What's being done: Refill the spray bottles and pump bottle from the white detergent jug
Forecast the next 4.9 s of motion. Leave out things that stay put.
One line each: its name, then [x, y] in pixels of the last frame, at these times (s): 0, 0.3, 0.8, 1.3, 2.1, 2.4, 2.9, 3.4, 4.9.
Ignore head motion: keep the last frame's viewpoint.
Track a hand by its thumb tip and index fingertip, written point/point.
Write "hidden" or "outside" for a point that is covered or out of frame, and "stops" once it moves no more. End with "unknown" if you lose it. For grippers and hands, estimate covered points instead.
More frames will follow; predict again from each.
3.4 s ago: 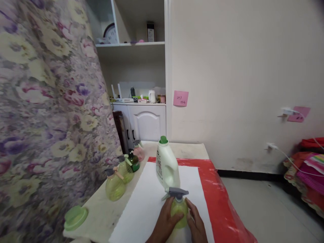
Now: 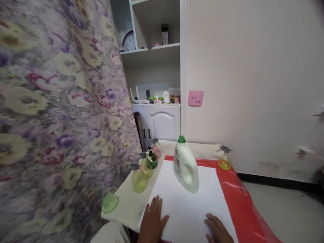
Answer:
ribbed yellow-green spray bottle: [139, 181] [139, 181] [143, 189] [198, 220] [197, 230] [199, 234] [200, 231] [200, 234] [198, 228]
grey spray head with peach trigger: [136, 167] [136, 167] [139, 173] [189, 189] [184, 193] [184, 196] [182, 196] [183, 197] [145, 170]
left hand: [165, 216]/[163, 202] [140, 193]/[134, 186] [148, 189]/[142, 180] [192, 215]/[190, 202] [190, 203]/[190, 196] [187, 205]/[190, 199] [190, 203]/[190, 200] [192, 204]/[192, 200] [148, 172]/[147, 166]

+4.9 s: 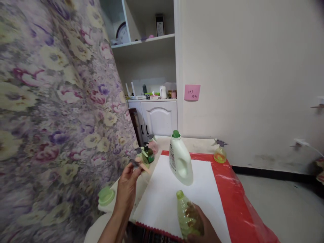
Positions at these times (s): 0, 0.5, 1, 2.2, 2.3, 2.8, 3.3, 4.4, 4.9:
ribbed yellow-green spray bottle: [189, 217] [180, 208] [172, 201] [166, 191] [166, 189] [165, 185] [164, 189] [169, 180] [169, 180]
grey spray head with peach trigger: [136, 164] [153, 178] stops
white detergent jug with green spout: [181, 159] [181, 159] [181, 159] [178, 161] [178, 160] [179, 159] [193, 163] [203, 182] [201, 180]
left hand: [139, 166]/[139, 160] [148, 177]/[152, 177] [146, 180]/[151, 174] [167, 194]/[172, 182] [168, 194]/[173, 183] [166, 186]/[171, 178] [166, 184]/[171, 179] [172, 174]/[175, 171] [173, 175]/[175, 172]

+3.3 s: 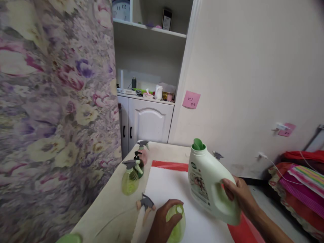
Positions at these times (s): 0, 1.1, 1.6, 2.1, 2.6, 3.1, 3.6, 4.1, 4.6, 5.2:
ribbed yellow-green spray bottle: [176, 223] [180, 209] stops
white detergent jug with green spout: [211, 184] [224, 208] [222, 206] [222, 204] [223, 203] [224, 202] [225, 201] stops
left hand: [179, 216]/[183, 207] [183, 199]/[186, 193] [184, 200]/[186, 195] stops
right hand: [221, 179]/[230, 192] [236, 219]/[240, 216] [234, 217]/[235, 214] [236, 215]/[237, 211] [235, 211]/[236, 209] stops

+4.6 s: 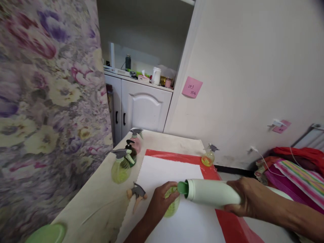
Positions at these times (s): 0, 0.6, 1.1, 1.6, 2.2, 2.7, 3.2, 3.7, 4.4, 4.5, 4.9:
white detergent jug with green spout: [219, 194] [219, 194] [219, 194] [219, 194] [219, 194] [219, 194] [219, 194] [219, 194] [221, 194] [212, 182] [181, 162]
right hand: [229, 207]/[231, 204] [229, 207]/[230, 203] [229, 206]/[230, 203] [228, 206]/[230, 203] [228, 207]/[229, 202] [228, 206]/[229, 202] [228, 207]/[229, 202] [227, 206]/[229, 204] [222, 182]/[226, 188] [219, 170]/[228, 184] [199, 157]/[196, 172]

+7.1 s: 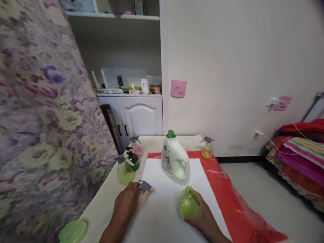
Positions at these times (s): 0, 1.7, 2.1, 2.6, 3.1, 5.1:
ribbed yellow-green spray bottle: [188, 205] hidden [192, 213] [196, 223] [194, 220] [215, 237]
grey spray head with peach trigger: hidden [193, 187] [191, 188] [187, 188] [185, 186] [191, 197]

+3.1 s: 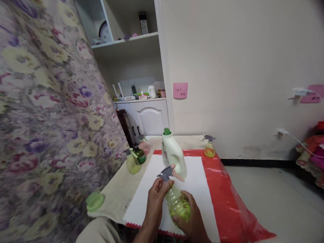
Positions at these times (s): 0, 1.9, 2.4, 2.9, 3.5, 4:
ribbed yellow-green spray bottle: [179, 205] [186, 217] [173, 203] [177, 212] [175, 211] [175, 205]
grey spray head with peach trigger: [167, 173] [165, 179] [154, 178] [162, 180] [163, 180] [162, 175]
left hand: [169, 182]/[168, 180] [169, 186]/[176, 183] [161, 182]/[164, 179] [168, 185]/[172, 183] [168, 184]/[172, 184] [171, 191]/[170, 179]
right hand: [177, 218]/[181, 193] [191, 197]/[175, 203] [181, 208]/[178, 195] [183, 198]/[170, 219] [182, 197]/[168, 211] [182, 200]/[168, 205]

